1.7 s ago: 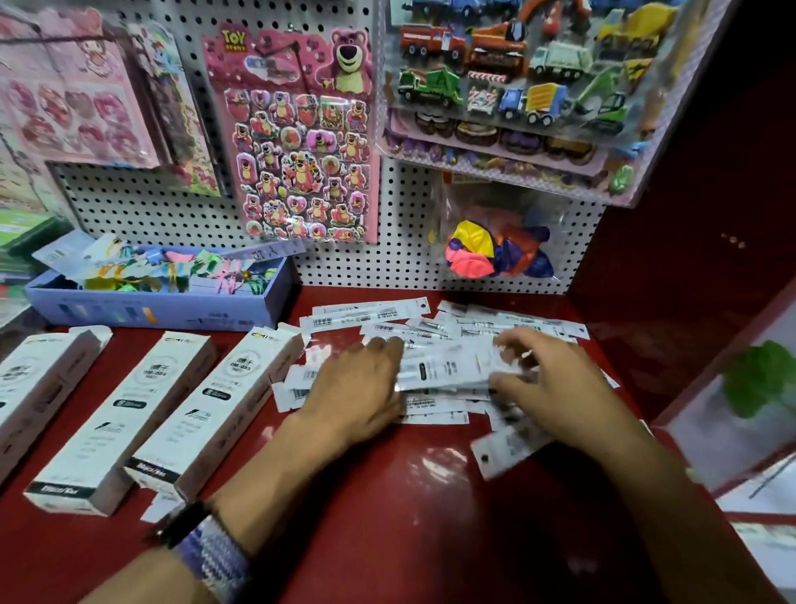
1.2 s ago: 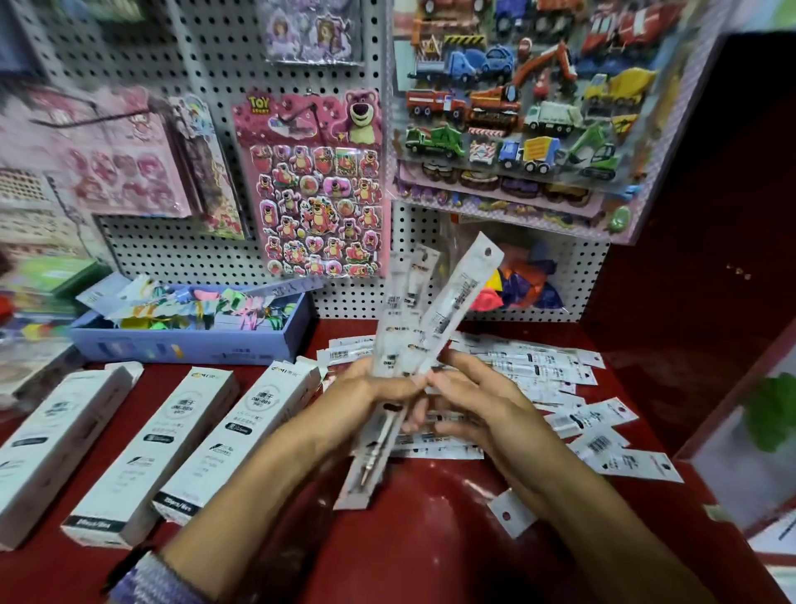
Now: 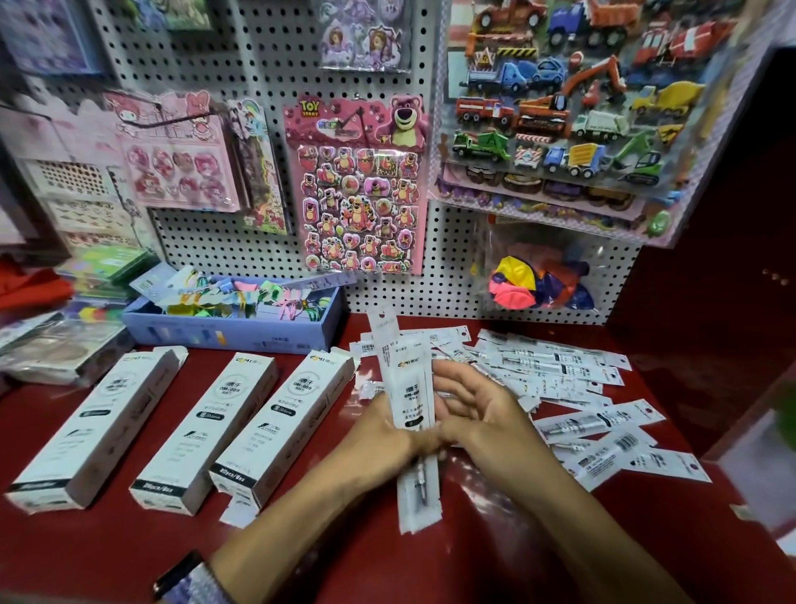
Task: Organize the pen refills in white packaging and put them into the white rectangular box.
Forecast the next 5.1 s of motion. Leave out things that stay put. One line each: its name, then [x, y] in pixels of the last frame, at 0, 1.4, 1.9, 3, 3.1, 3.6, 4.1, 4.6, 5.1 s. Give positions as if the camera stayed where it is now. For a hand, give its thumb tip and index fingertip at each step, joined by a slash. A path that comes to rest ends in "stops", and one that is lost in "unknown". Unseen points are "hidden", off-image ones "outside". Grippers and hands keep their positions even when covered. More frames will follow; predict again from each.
white rectangular refill box: [284, 426] [267, 468] [306, 394] [331, 353] [327, 352] [345, 363] [357, 381] [345, 383] [355, 395]
bunch of white-packaged pen refills: [410, 421] [454, 370] [395, 443] [424, 407] [416, 418] [407, 449] [410, 429] [554, 270] [384, 262]
left hand: [448, 425]/[447, 410] [349, 413]/[338, 382] [312, 394]/[294, 362] [340, 351]/[302, 325] [342, 354]/[298, 324] [372, 383]/[333, 348] [368, 406]/[354, 330] [380, 379]/[351, 354] [392, 380]/[359, 352]
right hand: [433, 422]/[424, 360] [439, 375]/[431, 362] [382, 431]/[364, 415] [393, 426]/[401, 389] [390, 433]/[397, 393] [393, 442]/[388, 411] [390, 426]/[389, 392] [522, 275]/[514, 247] [348, 292]/[375, 294]

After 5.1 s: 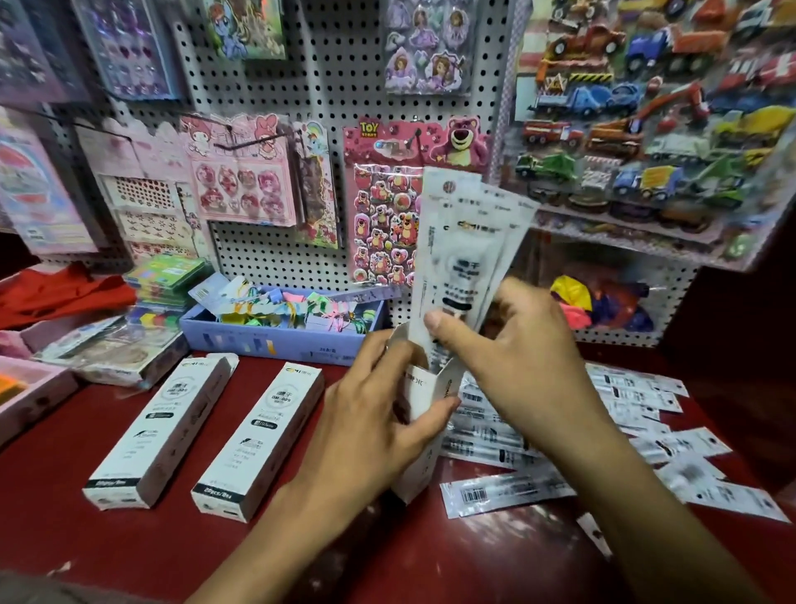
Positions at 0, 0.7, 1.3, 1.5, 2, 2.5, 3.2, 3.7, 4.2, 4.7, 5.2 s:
white rectangular refill box: [423, 411] [426, 407] [424, 406] [428, 403] [459, 394] [438, 399] [337, 455] stops
bunch of white-packaged pen refills: [458, 280] [432, 323] [440, 340] [429, 345] hidden hidden hidden hidden hidden hidden hidden
bunch of white-packaged pen refills: hidden hidden hidden hidden hidden hidden [540, 476] [532, 461] [546, 419] [461, 407] [481, 419]
left hand: [459, 398]/[426, 368] [455, 402]/[406, 287] [460, 404]/[410, 292] [466, 411]/[415, 296] [482, 427]/[448, 311] [447, 403]/[412, 301] [522, 502]/[524, 425] [520, 415]/[509, 412] [557, 386]/[582, 405] [480, 419]/[494, 397] [511, 446]/[509, 438]
right hand: [425, 309]/[444, 311] [438, 328]/[427, 288] [443, 333]/[433, 315] [452, 339]/[462, 356] [467, 350]/[483, 352] [472, 309]/[464, 321] [640, 540]/[592, 492] [550, 507]/[535, 488] [551, 416]/[555, 388] [530, 492]/[504, 463] [578, 382]/[591, 368]

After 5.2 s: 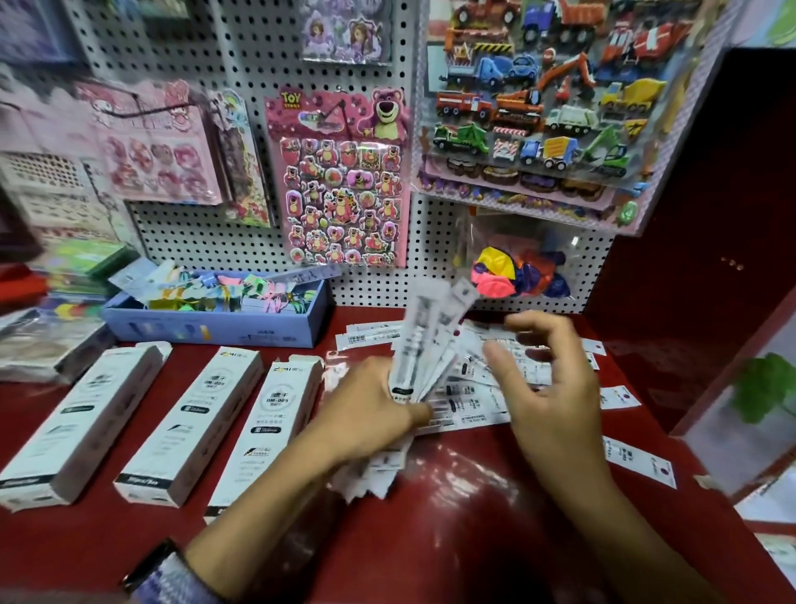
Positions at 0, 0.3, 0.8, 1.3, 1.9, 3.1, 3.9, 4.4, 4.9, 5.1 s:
bunch of white-packaged pen refills: [408, 386] [412, 369] [392, 376] [401, 394] [384, 369] [461, 365] [452, 365] [445, 365] [450, 363] [439, 384]
left hand: [436, 409]/[432, 401] [457, 405]/[453, 356] [426, 345]/[424, 341] [436, 358]/[420, 347] [443, 391]/[421, 386] [450, 388]/[470, 408] [439, 378]/[469, 404] [440, 374]/[456, 400] [432, 366]/[451, 398] [454, 400]/[459, 425]
right hand: [489, 343]/[500, 330] [444, 392]/[438, 361] [419, 435]/[409, 383] [392, 441]/[383, 426] [445, 423]/[431, 381] [457, 354]/[447, 337] [450, 353]/[434, 354] [451, 349]/[431, 348] [453, 352]/[435, 343] [443, 362]/[422, 356]

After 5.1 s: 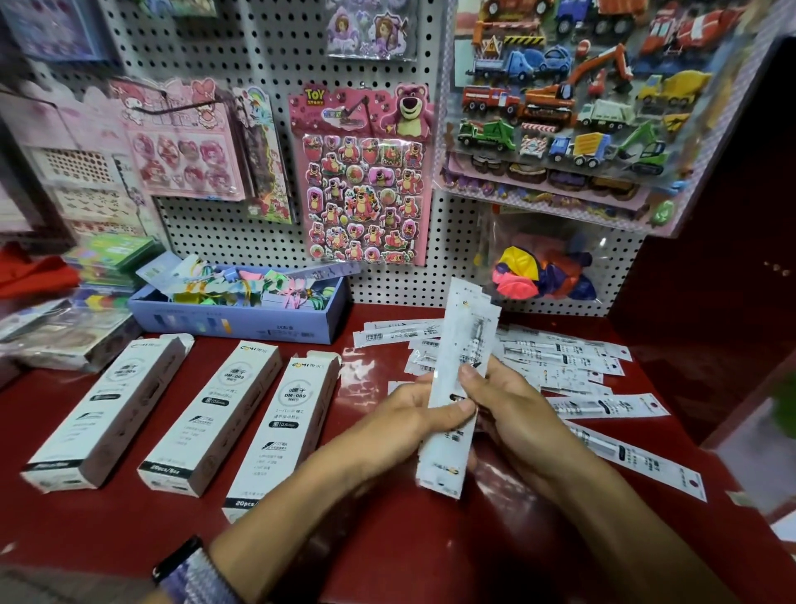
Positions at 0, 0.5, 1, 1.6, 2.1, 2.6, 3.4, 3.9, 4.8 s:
white rectangular refill box: [285, 430] [287, 450] [296, 458] [305, 428] stops
bunch of white-packaged pen refills: [458, 386] [412, 400] [420, 410] [434, 454] [426, 460] [444, 460] [443, 393] [437, 394] [376, 341]
left hand: [473, 403]/[478, 428] [338, 366]/[320, 353] [344, 358]/[323, 348] [395, 417]/[380, 422] [439, 453]/[406, 434] [448, 456]/[441, 420] [437, 420]/[440, 339] [440, 401]/[454, 367] [403, 368]/[398, 334]
right hand: [462, 363]/[441, 357] [413, 417]/[426, 421] [418, 401]/[411, 380] [421, 426]/[430, 438] [447, 412]/[455, 400] [428, 430]/[432, 420] [431, 402]/[430, 349] [438, 370]/[425, 350] [505, 341]/[492, 336]

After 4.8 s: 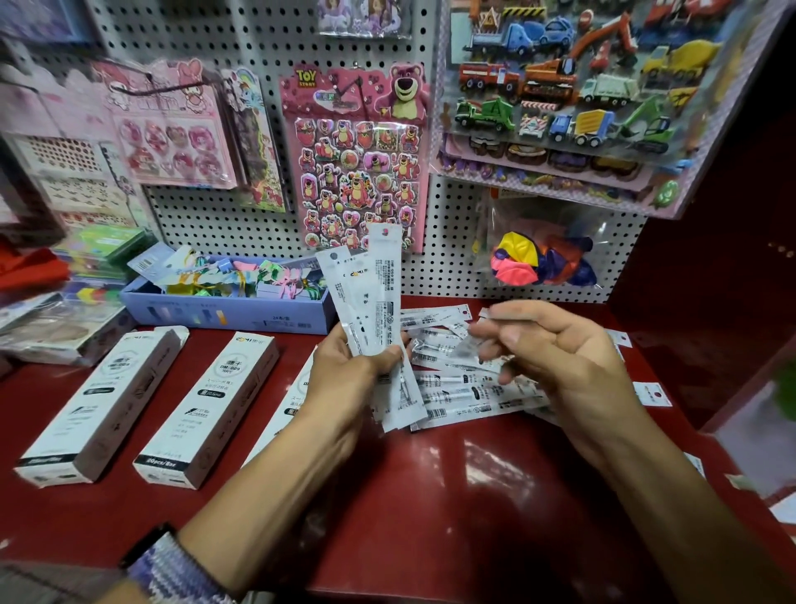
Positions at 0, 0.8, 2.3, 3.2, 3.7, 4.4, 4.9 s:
white rectangular refill box: [289, 408] [289, 408] [289, 408] [289, 408] [289, 408] [301, 440] [354, 375]
bunch of white-packaged pen refills: [373, 330] [464, 380] [444, 364] [437, 366] [438, 402] [498, 342] [509, 328]
left hand: [400, 357]/[395, 322] [468, 413]/[478, 383] [438, 362]/[461, 364] [451, 416]/[471, 394] [449, 454]/[468, 441] [384, 367]/[365, 332] [394, 331]/[357, 302]
right hand: [504, 328]/[491, 323] [490, 329]/[507, 322] [447, 361]/[448, 341] [435, 390]/[430, 346] [427, 407]/[418, 379] [488, 340]/[487, 326] [518, 317]/[500, 307]

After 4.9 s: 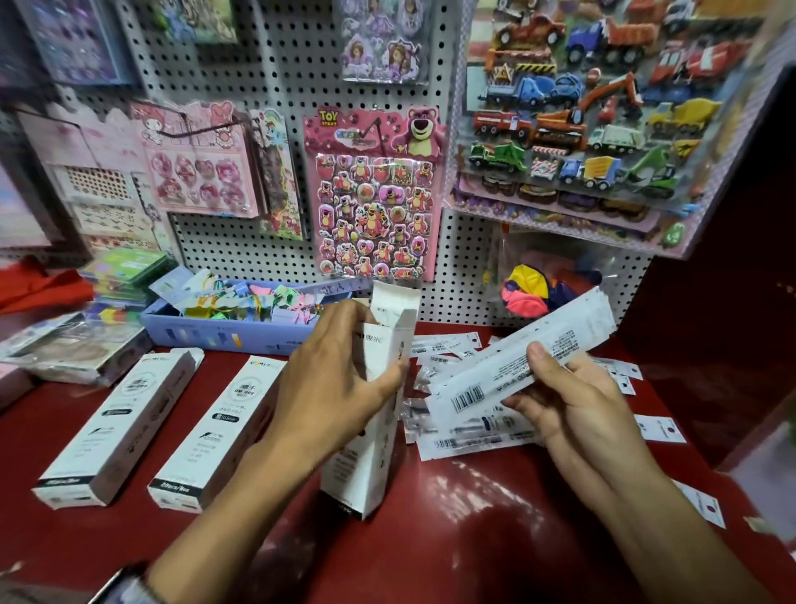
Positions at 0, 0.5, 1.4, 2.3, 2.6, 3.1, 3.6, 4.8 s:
white rectangular refill box: [373, 405] [406, 356] [419, 361] [434, 364] [431, 359] [410, 352] [381, 360] [413, 355]
bunch of white-packaged pen refills: [522, 359] [552, 245] [439, 276] [445, 333] hidden hidden hidden hidden
single white-packaged pen refill: hidden hidden hidden hidden hidden hidden [536, 354] [567, 256]
left hand: [409, 359]/[374, 330] [433, 370]/[416, 318] [444, 373]/[415, 338] [459, 397]/[429, 307] [460, 394]/[426, 303] [442, 375]/[401, 296] [404, 348]/[356, 289] [435, 387]/[425, 314]
right hand: [532, 349]/[513, 338] [544, 246]/[556, 231] [430, 286]/[439, 285] [451, 317]/[448, 323] [445, 322]/[433, 316] [428, 343]/[414, 331] [536, 320]/[522, 306] [551, 282]/[564, 284]

